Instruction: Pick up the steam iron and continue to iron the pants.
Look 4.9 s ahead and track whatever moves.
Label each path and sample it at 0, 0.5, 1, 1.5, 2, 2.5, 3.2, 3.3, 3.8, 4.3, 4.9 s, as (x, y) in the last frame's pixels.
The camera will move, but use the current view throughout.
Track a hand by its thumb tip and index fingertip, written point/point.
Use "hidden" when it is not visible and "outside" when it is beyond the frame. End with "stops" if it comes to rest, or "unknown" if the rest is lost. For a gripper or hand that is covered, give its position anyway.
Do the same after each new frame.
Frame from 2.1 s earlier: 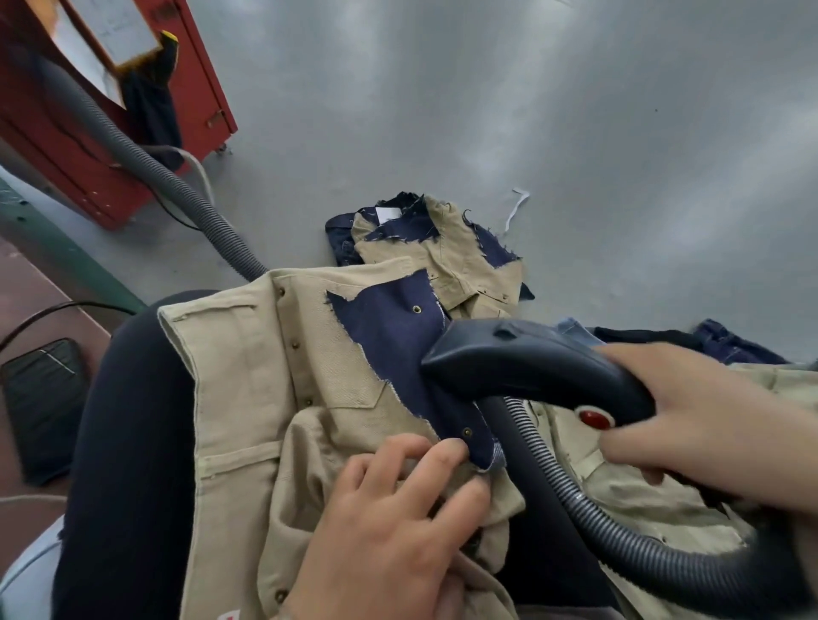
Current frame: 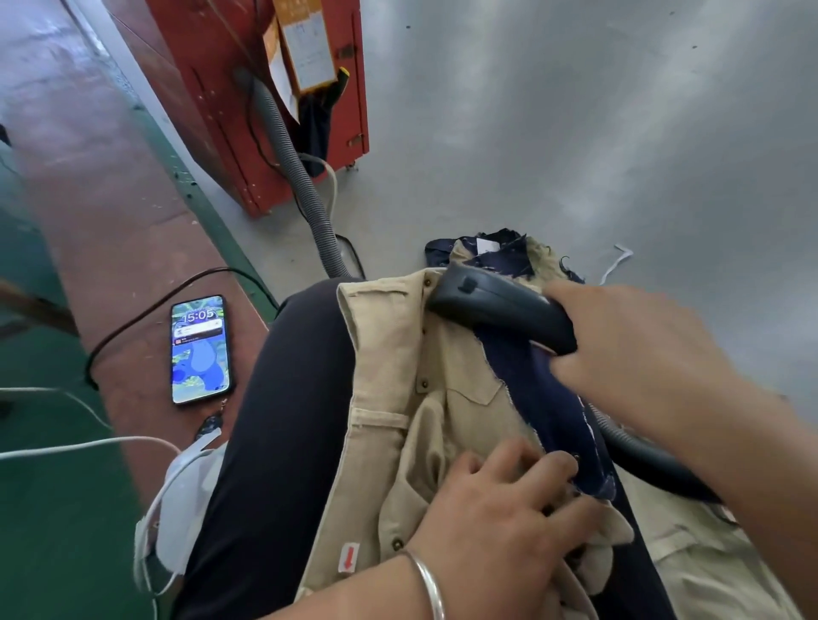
black handheld steam iron with hose: (511, 308) (523, 332) (537, 359) (661, 194) (696, 361) (608, 359) (699, 436) (666, 430) (638, 260) (669, 403) (732, 354)
khaki short pants with navy patches: (447, 428) (459, 441) (455, 437) (468, 409) (438, 368) (427, 365) (430, 367) (431, 366) (438, 369) stops
left hand: (558, 565)/(589, 529) (558, 514)/(583, 520) (576, 511)/(582, 511) (562, 512)/(577, 512) (564, 509)/(572, 435) (558, 485)/(565, 462) (545, 501)/(569, 469) (540, 506)/(565, 468) (542, 526)/(568, 479) (550, 511)/(577, 472) (557, 505)/(583, 472)

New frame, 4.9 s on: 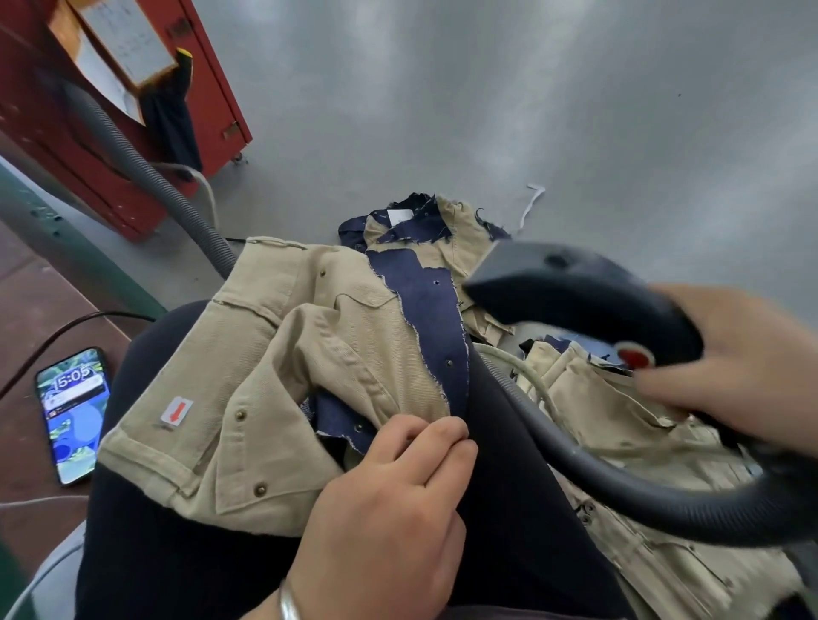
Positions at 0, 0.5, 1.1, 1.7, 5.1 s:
black handheld steam iron with hose: (594, 297) (554, 240) (659, 212) (614, 232) (508, 372)
khaki short pants with navy patches: (307, 384) (320, 380) (270, 334) (351, 363) (391, 344)
left hand: (451, 502)/(480, 454) (451, 527)/(483, 451) (388, 311)/(422, 302) (195, 440)/(260, 416) (403, 409)/(427, 438)
right hand: (639, 392)/(601, 332) (573, 315)/(576, 294) (682, 332)/(665, 264) (661, 353)/(632, 287) (519, 395)/(507, 380)

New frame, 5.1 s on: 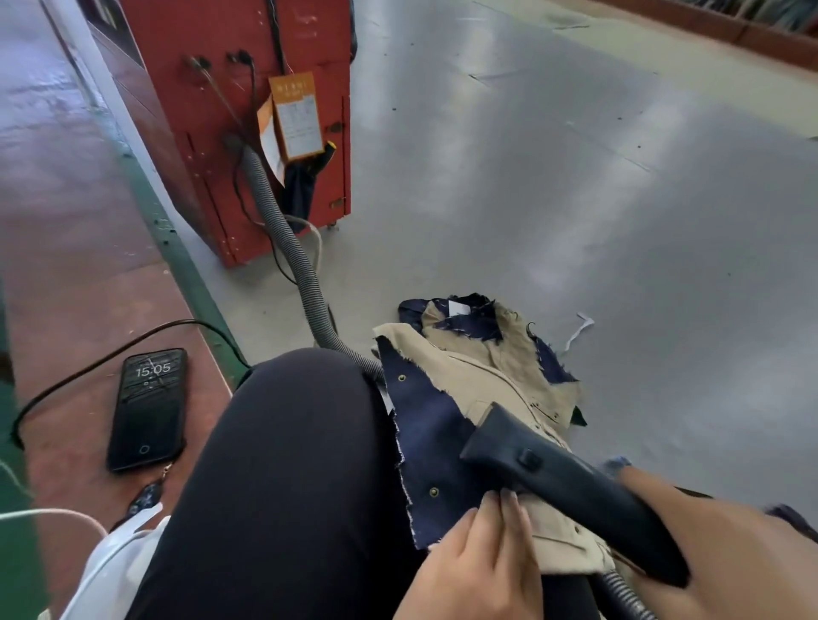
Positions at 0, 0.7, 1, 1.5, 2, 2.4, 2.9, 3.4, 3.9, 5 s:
black handheld steam iron with hose: (575, 488) (599, 326) (668, 473) (502, 354) (613, 411) (514, 380) (590, 325) (529, 386) (545, 323) (699, 386)
khaki short pants with navy patches: (473, 428) (485, 431) (511, 441) (509, 450) (523, 462) (520, 460) (511, 448) (519, 461) (504, 440) (505, 455)
left hand: (483, 493)/(480, 532) (505, 522)/(514, 551) (539, 518)/(537, 575) (544, 536)/(546, 578) (544, 571)/(552, 586) (545, 570)/(548, 588) (522, 580)/(522, 613) outside (513, 523)/(524, 600) (477, 565)/(505, 547)
right hand: (585, 515)/(572, 496) (613, 406)/(603, 367) (686, 579)/(650, 486) (541, 386)/(532, 371) (679, 503)/(610, 431) (564, 436)/(555, 414) (609, 412)/(611, 392) (569, 448)/(575, 430) (560, 381)/(560, 361) (705, 486)/(702, 438)

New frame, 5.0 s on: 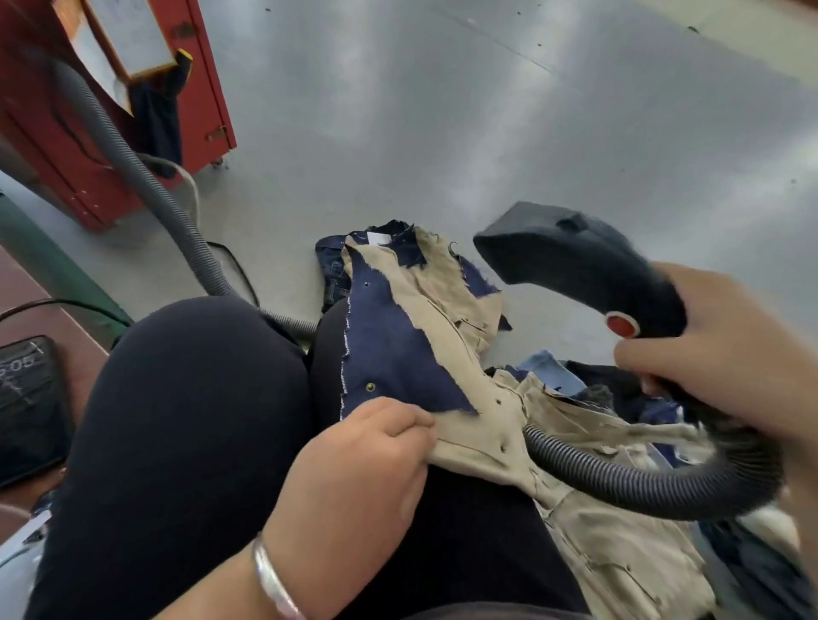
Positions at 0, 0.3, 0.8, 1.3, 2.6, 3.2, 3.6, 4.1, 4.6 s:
black handheld steam iron with hose: (594, 266) (570, 430) (523, 300) (560, 437) (559, 333) (439, 332) (466, 222) (407, 310) (493, 365)
khaki short pants with navy patches: (428, 371) (432, 373) (434, 377) (422, 374) (446, 365) (449, 379) (440, 362) (454, 379) (451, 385)
left hand: (414, 477)/(437, 454) (423, 460)/(439, 451) (423, 467)/(437, 459) (427, 452)/(438, 453) (469, 425)/(461, 382) (450, 458)/(450, 441) (456, 467)/(453, 415) (461, 478)/(460, 432) (458, 481)/(460, 444)
right hand: (603, 357)/(599, 314) (608, 523)/(590, 460) (530, 354)/(532, 332) (594, 533)/(579, 481) (587, 441)/(576, 386) (478, 378)/(479, 346) (508, 296)/(494, 266) (441, 332)/(441, 306) (556, 438)/(513, 388)

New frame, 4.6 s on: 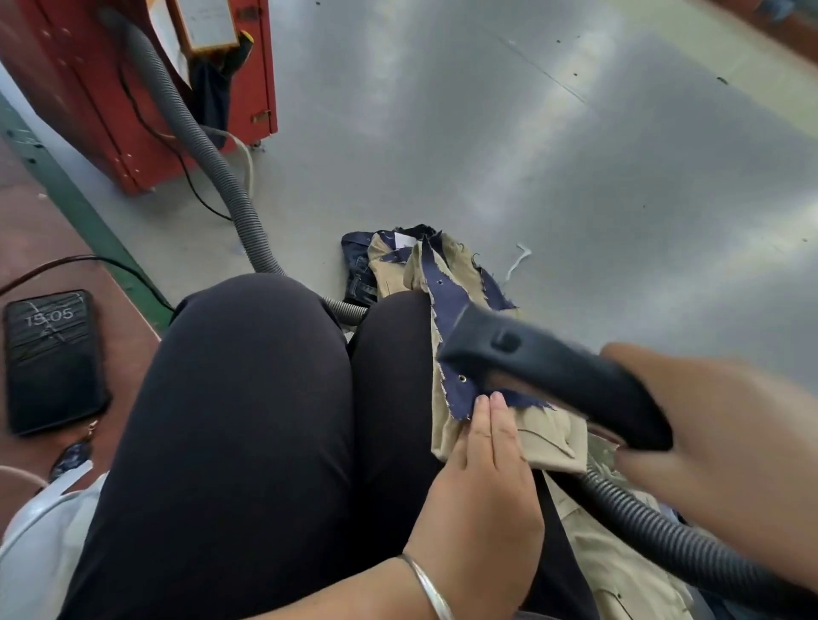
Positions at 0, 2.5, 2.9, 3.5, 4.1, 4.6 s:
black handheld steam iron with hose: (556, 373) (536, 378) (475, 246) (596, 417) (412, 273) (655, 412)
khaki short pants with navy patches: (492, 390) (482, 395) (490, 379) (460, 427) (461, 425) (467, 428)
left hand: (495, 483)/(492, 448) (488, 466)/(485, 465) (476, 479)/(484, 506) outside/(454, 561) outside/(494, 532) (523, 570)/(476, 537)
right hand: (610, 451)/(579, 397) (582, 454)/(576, 417) (506, 280)/(503, 273) (641, 511)/(609, 434) (449, 301)/(449, 275) (676, 499)/(669, 422)

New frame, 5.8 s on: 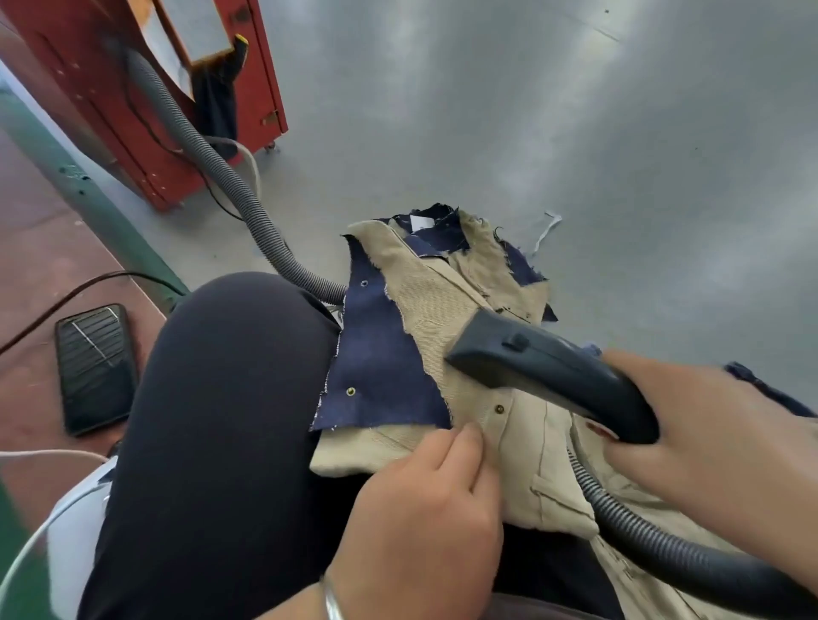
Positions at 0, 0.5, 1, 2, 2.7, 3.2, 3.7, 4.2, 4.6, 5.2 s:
black handheld steam iron with hose: (556, 372) (536, 208) (617, 319) (506, 220) (548, 389) (517, 302) (571, 356) (513, 249) (656, 389) (569, 327)
khaki short pants with navy patches: (441, 384) (443, 358) (459, 377) (443, 357) (454, 331) (450, 343) (450, 342) (455, 340) (454, 375) (462, 367)
left hand: (471, 496)/(478, 466) (493, 468)/(496, 441) (417, 369)/(390, 373) (412, 489)/(393, 410) (435, 418)/(434, 407) (418, 427)/(420, 415) (424, 425)/(419, 421) (401, 413)/(395, 410) (403, 489)/(380, 451) (389, 432)/(440, 417)
right hand: (586, 447)/(577, 408) (550, 287)/(555, 261) (650, 425)/(637, 362) (528, 275)/(530, 258) (582, 449)/(586, 411) (567, 365)/(562, 346) (607, 443)/(611, 414) (536, 295)/(531, 279) (690, 497)/(647, 412) (581, 380)/(580, 356)

